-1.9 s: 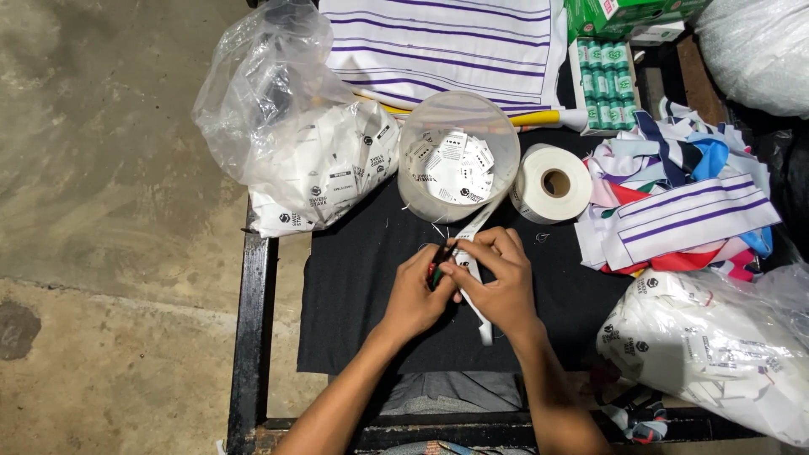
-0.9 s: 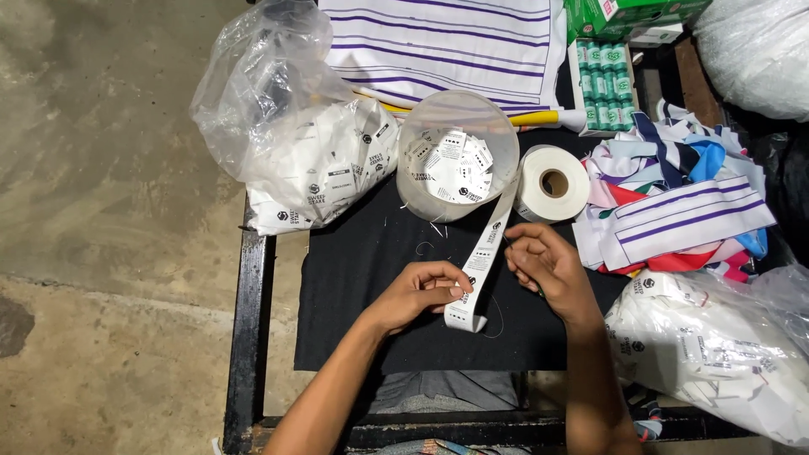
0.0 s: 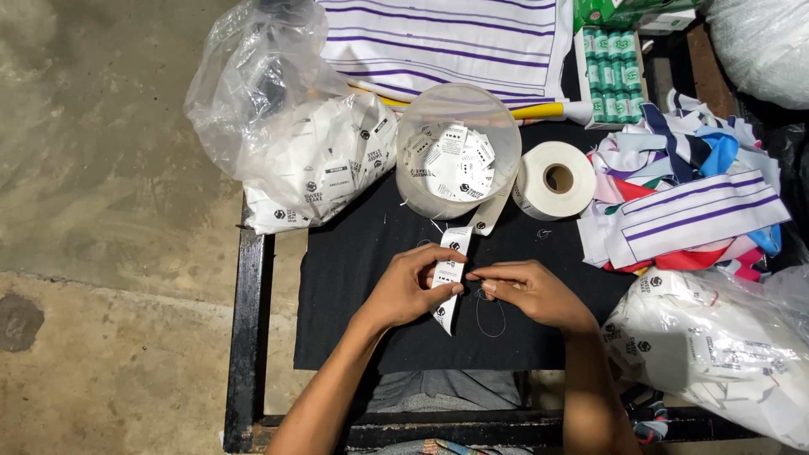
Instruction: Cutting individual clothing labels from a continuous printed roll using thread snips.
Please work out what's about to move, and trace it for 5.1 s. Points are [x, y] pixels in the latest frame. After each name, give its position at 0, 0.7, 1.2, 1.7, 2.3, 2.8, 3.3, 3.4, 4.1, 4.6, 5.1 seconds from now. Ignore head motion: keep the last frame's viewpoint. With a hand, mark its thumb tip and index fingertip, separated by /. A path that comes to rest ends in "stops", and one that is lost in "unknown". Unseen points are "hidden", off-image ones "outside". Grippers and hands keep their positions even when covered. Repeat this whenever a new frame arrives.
left hand: [459, 289]/[463, 261] [463, 292]/[473, 269] [463, 292]/[474, 270] [464, 293]/[476, 271] [465, 293]/[476, 273] [464, 294]/[476, 273] [464, 293]/[477, 274] stops
right hand: [487, 284]/[466, 274] [481, 288]/[462, 279] [480, 286]/[460, 280] [478, 288]/[459, 282] [479, 287]/[459, 281] [480, 287]/[459, 284] stops

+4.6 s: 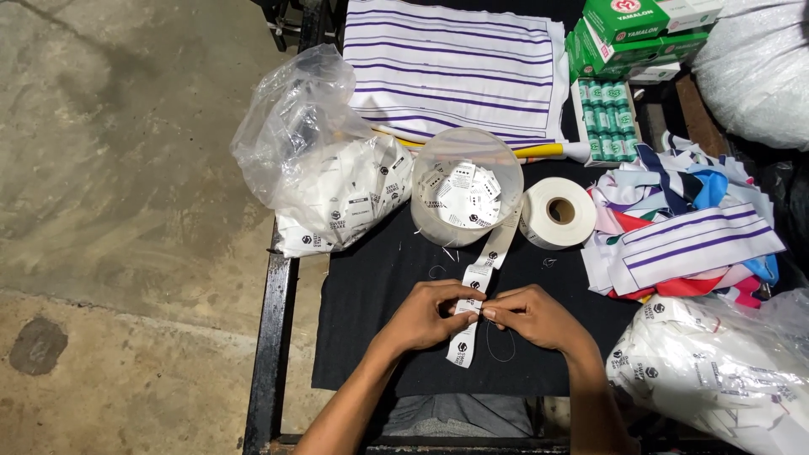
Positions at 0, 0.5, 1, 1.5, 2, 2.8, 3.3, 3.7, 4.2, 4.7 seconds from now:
right hand: [489, 314]/[469, 309] [488, 314]/[468, 311] [488, 312]/[470, 309] [488, 314]/[468, 309] [487, 313]/[467, 308] [486, 313]/[470, 319] [485, 313]/[468, 318] [484, 313]/[467, 318] [484, 313]/[465, 313] [482, 314]/[476, 329]

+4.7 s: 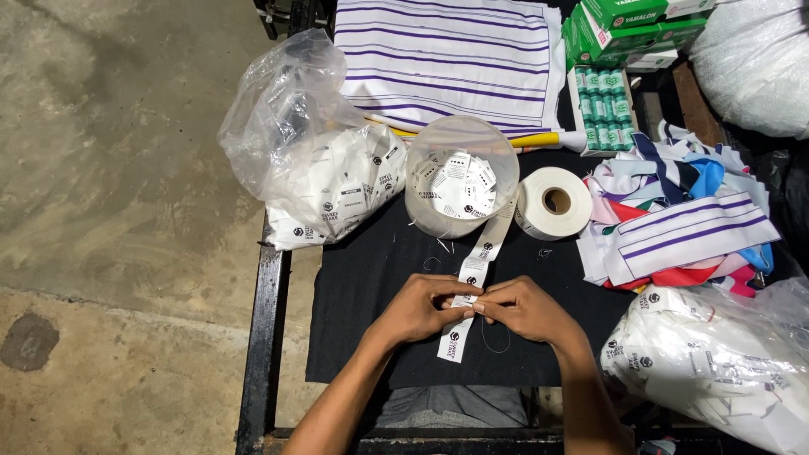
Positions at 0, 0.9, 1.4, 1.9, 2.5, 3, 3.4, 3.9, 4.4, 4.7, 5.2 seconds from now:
red and green thread snips: hidden hidden hidden hidden hidden hidden [468, 305] [500, 301] [516, 287] [515, 282] [514, 281]
printed white label strip: [469, 284] [471, 283] [471, 283] [471, 283] [471, 283] [471, 284] [470, 282] [468, 286] [479, 272] [478, 271] [481, 264]
cut white label piece: hidden hidden hidden hidden hidden hidden hidden [446, 346] [439, 321] [442, 276] hidden
left hand: [470, 315]/[480, 295] [470, 317]/[482, 294] [469, 319]/[482, 294] [469, 319]/[482, 294] [468, 318]/[483, 292] [468, 318]/[482, 293] [468, 318]/[484, 287] [465, 328]/[480, 285] [447, 300]/[454, 274] [453, 251]/[460, 230] [474, 175]/[487, 176]
right hand: [477, 306]/[471, 321] [474, 307]/[479, 326] [473, 308]/[466, 318] [473, 310]/[463, 315] [471, 309]/[471, 323] [468, 310]/[470, 323] [474, 313]/[463, 313] [478, 311]/[480, 317] [495, 287]/[489, 279] [493, 283]/[488, 275] [492, 281]/[487, 275]

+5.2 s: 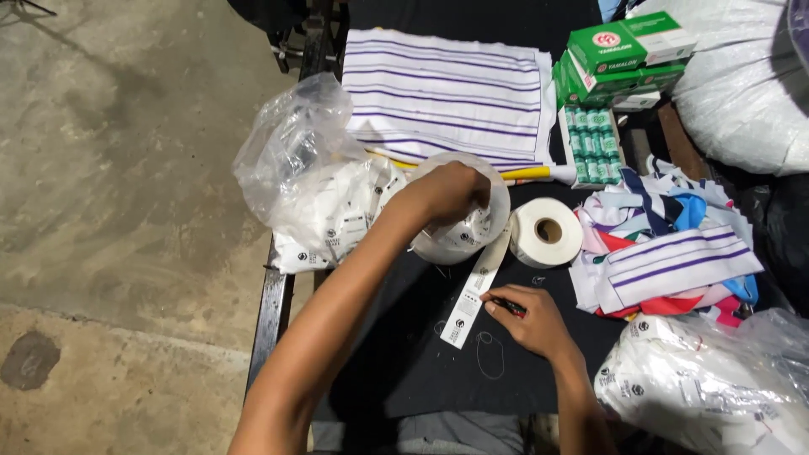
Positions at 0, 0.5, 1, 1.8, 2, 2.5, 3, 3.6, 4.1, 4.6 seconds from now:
red and green thread snips: [507, 305] [505, 304] [530, 294] [567, 280] [562, 281] [526, 293] [516, 296] [573, 280] [538, 294] [500, 321]
printed white label strip: [475, 288] [473, 288] [479, 281] [484, 297] [483, 295] [483, 316] [483, 303] [490, 308] [474, 298] [466, 292]
left hand: [469, 204]/[481, 205] [465, 224]/[483, 209] [468, 319]/[463, 291] [466, 350]/[473, 327] [469, 352]/[476, 334] [471, 370]/[481, 367] [474, 355]/[475, 355] [465, 354]/[474, 343] [454, 328]/[465, 321] [453, 321]/[460, 302]
right hand: [486, 305]/[481, 299] [486, 301]/[482, 301] [507, 279]/[500, 281] [556, 270]/[560, 246] [551, 269]/[549, 252] [505, 282]/[508, 258] [493, 287]/[486, 280] [557, 270]/[567, 254] [519, 286]/[509, 272] [493, 323]/[475, 313]

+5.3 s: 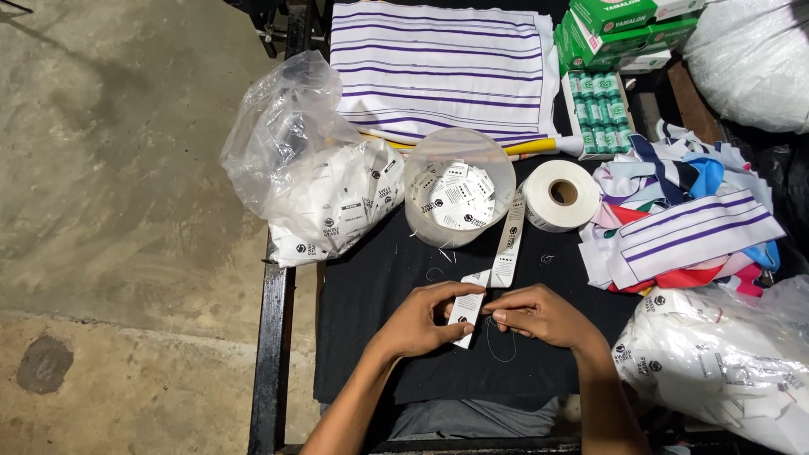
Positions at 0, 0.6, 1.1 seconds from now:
left hand: [470, 330]/[483, 292] [470, 307]/[478, 295] [473, 326]/[481, 309]

